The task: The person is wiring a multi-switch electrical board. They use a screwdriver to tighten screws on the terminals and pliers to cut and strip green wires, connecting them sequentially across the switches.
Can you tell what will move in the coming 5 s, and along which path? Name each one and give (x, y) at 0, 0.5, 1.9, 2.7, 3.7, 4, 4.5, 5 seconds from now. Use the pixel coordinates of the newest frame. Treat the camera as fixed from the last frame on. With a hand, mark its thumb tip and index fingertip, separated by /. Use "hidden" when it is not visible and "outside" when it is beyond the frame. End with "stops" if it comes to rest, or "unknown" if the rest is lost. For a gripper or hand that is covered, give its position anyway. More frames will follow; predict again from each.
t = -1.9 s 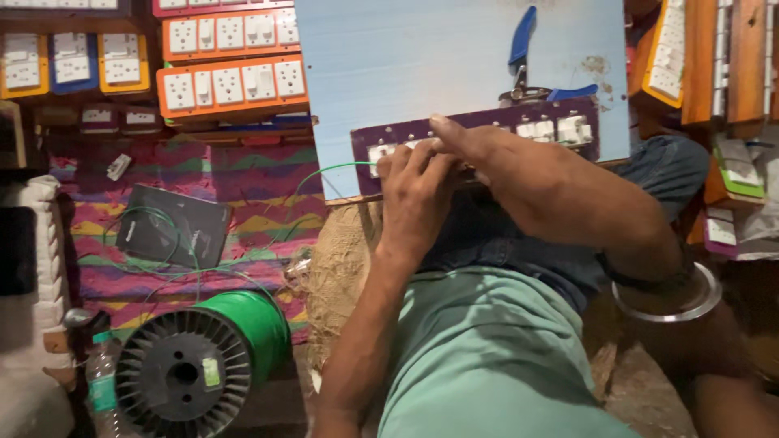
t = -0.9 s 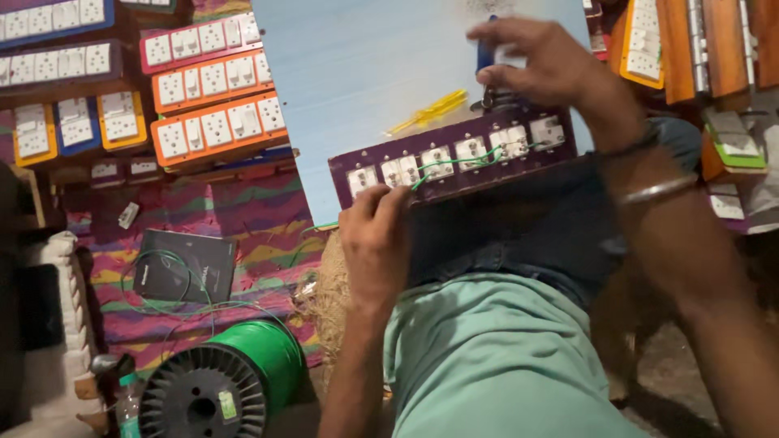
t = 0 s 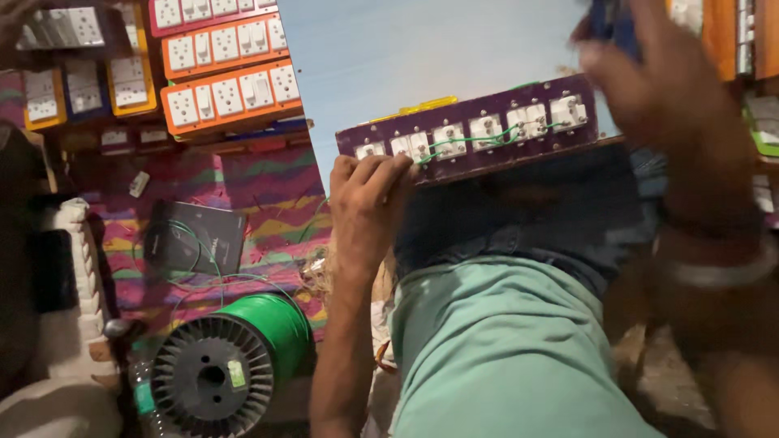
blue-handled pliers: (609, 24) (440, 202) (462, 212) (519, 191) (481, 162) (479, 161) (490, 176) (500, 124)
green wire: (310, 225) (325, 200) (327, 229) (330, 178) (337, 190) (337, 190) (335, 181) (331, 183)
left hand: (408, 172)/(406, 161) (409, 170)/(405, 163) (428, 202)/(411, 210) (426, 156)/(422, 147) (449, 148)/(440, 136) (449, 150)/(440, 137) (448, 152)/(446, 140) (454, 152)/(445, 148)
right hand: (577, 59)/(572, 39) (436, 224)/(424, 217) (468, 235)/(450, 190) (509, 211)/(512, 157) (476, 187)/(483, 127) (483, 190)/(489, 135) (482, 198)/(487, 160) (544, 105)/(556, 93)

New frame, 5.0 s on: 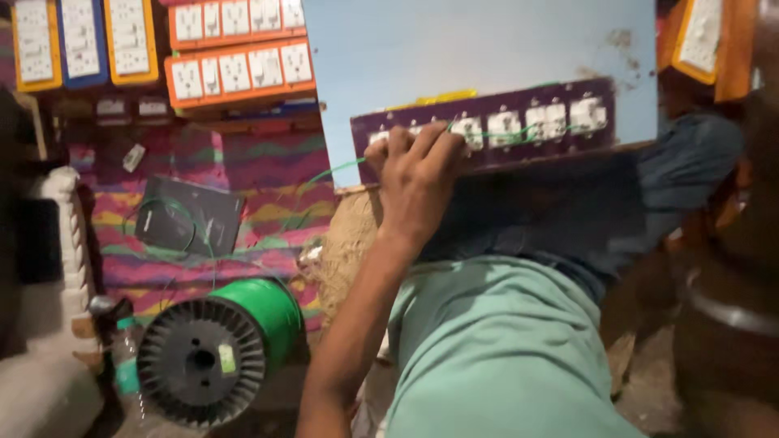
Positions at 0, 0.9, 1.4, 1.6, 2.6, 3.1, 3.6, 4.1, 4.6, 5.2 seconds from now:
yellow screwdriver: (436, 99) (439, 91) (444, 136) (448, 138) (398, 133) hidden hidden hidden (537, 150) (490, 149)
blue-handled pliers: (520, 120) (550, 31) stops
green wire: (335, 168) (319, 170) (315, 171) (315, 170) (314, 167) (321, 168) (327, 167) (328, 165) (344, 162) (340, 165)
left hand: (466, 142)/(458, 136) (438, 150)/(418, 121) (439, 144)/(411, 115) (431, 142)/(410, 116) (431, 141)/(419, 125) (430, 141)/(421, 131) (434, 148)/(423, 132) (445, 159)/(426, 112) (426, 157)/(431, 104) (425, 146)/(426, 105)
right hand: (564, 97)/(574, 85) (468, 75)/(489, 65) (470, 129)/(487, 106) (463, 136)/(486, 118) (431, 163)/(429, 127) (440, 147)/(419, 132) (437, 169)/(418, 142) (435, 170)/(419, 146) (495, 134)/(501, 127) (463, 131)/(465, 122)

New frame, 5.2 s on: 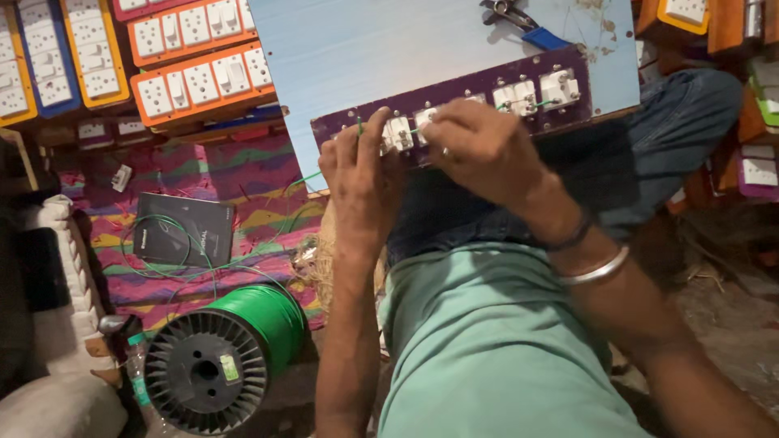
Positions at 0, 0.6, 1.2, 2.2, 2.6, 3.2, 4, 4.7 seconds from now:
yellow screwdriver: (444, 152) (436, 153) (418, 136) (425, 146) (437, 146) (416, 148) (430, 145) (491, 92)
green wire: (304, 179) (300, 182) (298, 182) (292, 181) stops
left hand: (390, 150)/(383, 110) (385, 150)/(380, 113) (385, 151)/(377, 110) (383, 148)/(376, 113) (383, 149)/(378, 115) (386, 153)/(373, 111) (388, 160)/(376, 109) (401, 152)/(368, 106)
right hand: (423, 133)/(422, 125) (409, 148)/(407, 134) (413, 159)/(415, 136) (415, 145)/(402, 131) (410, 142)/(407, 131) (415, 136)/(402, 132) (430, 139)/(413, 139) (454, 102)/(458, 66)

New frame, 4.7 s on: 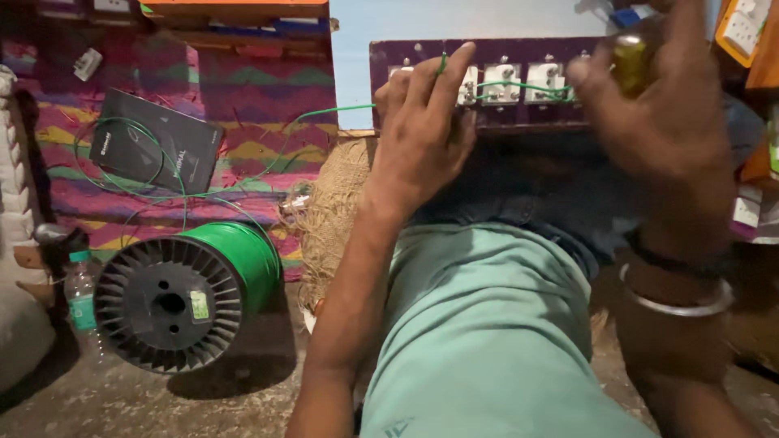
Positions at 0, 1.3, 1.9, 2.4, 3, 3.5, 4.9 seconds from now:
yellow screwdriver: (628, 61) (524, 83) (493, 94) (495, 81) (492, 82) (473, 84) (554, 41)
green wire: (335, 109) (324, 111) (324, 112) (330, 114) (335, 115) (324, 114) (309, 121)
left hand: (466, 112)/(464, 44) (468, 100)/(461, 81) (465, 103)/(463, 75) (472, 98)/(467, 74) (472, 101)/(468, 82) (465, 103)/(452, 54) (392, 108)/(388, 59)
right hand: (580, 62)/(597, 22) (491, 90)/(526, 25) (493, 101)/(471, 44) (486, 103)/outside (484, 100)/(466, 10) (480, 109)/(430, 36) (532, 42)/(560, 7)

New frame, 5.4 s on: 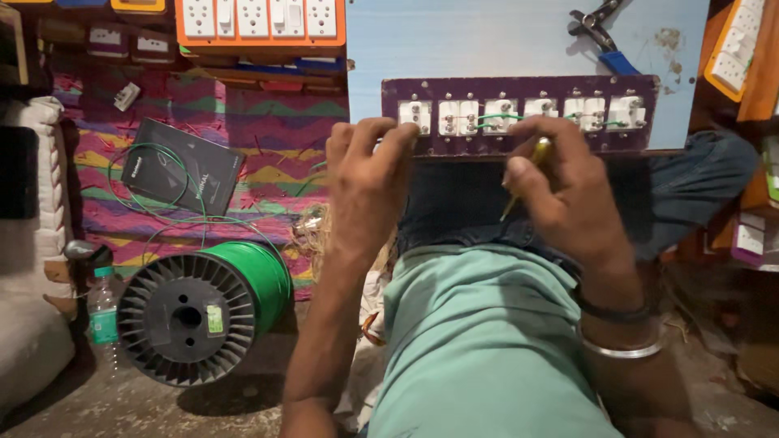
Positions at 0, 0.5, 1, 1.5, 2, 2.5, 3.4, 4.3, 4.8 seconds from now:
yellow screwdriver: (529, 168) (509, 175) (517, 170) (495, 173) (535, 158) (520, 115) (470, 118) (459, 137) (452, 122)
green wire: (316, 167) (324, 151) (326, 150) (332, 149) (332, 153) (330, 154) stops
left hand: (410, 144)/(414, 129) (426, 142)/(433, 123) (428, 134)/(433, 122) (436, 134)/(439, 113) (460, 137)/(443, 118) (461, 134)/(442, 121) (453, 133)/(436, 126) stops
right hand: (520, 159)/(522, 129) (494, 175)/(492, 146) (501, 169)/(501, 138) (485, 180)/(486, 134) (515, 159)/(526, 111) (516, 109)/(541, 62) (465, 130)/(444, 68) (460, 141)/(420, 76) (454, 121)/(438, 33)

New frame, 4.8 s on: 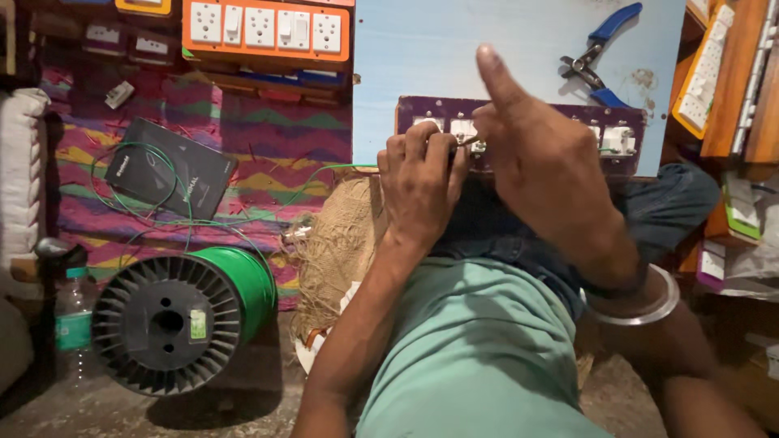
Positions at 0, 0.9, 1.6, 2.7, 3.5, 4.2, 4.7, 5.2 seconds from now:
yellow screwdriver: (475, 140) (526, 101) (556, 96) stops
blue-handled pliers: (593, 63) (593, 63) (624, 63) (571, 154) (456, 188) (497, 215) (524, 230) (534, 217)
green wire: (343, 167) (350, 171) (351, 180) (320, 200) (325, 163) (341, 213) (335, 212) (323, 194)
left hand: (463, 153)/(452, 143) (465, 157)/(448, 134) (435, 160)/(450, 139) (430, 147)/(432, 138) (431, 147)/(428, 138) (451, 182)/(454, 170) (444, 185)/(423, 196) (425, 143)/(419, 123)
right hand: (476, 139)/(470, 59) (533, 95)/(534, 79) (633, 69)/(645, 21) (557, 182)/(562, 120) (442, 203)/(423, 188) (471, 241)/(476, 173) (500, 233)/(507, 190) (510, 240)/(517, 181)

